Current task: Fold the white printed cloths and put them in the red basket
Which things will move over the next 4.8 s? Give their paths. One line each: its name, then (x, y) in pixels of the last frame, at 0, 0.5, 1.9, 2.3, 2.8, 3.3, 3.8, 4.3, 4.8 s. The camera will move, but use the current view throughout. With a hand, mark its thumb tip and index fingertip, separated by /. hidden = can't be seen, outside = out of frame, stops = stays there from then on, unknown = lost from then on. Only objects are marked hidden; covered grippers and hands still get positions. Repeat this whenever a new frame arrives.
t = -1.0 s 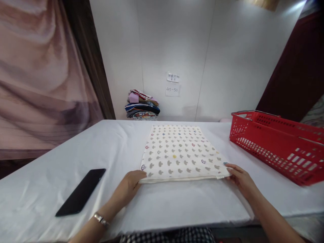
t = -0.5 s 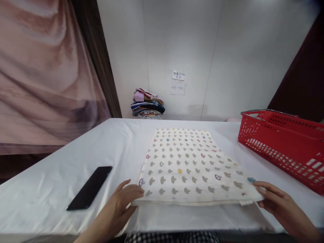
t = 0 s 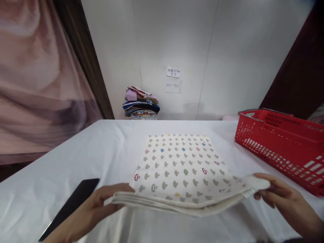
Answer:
white mushroom-print cloth: (183, 172) (180, 152) (177, 150) (176, 149) (175, 148) (173, 161) stops
left hand: (126, 193)/(133, 186) (151, 135)/(152, 137) (162, 146)/(160, 140) (160, 145)/(160, 140) (150, 149)/(142, 148) (141, 161)/(134, 159) stops
right hand: (260, 190)/(254, 176) (205, 133)/(207, 133) (195, 145)/(194, 140) (202, 142)/(202, 139) (214, 149)/(216, 151) (221, 169)/(221, 165) (213, 153)/(215, 155) (217, 150)/(217, 152) (211, 145)/(212, 146)

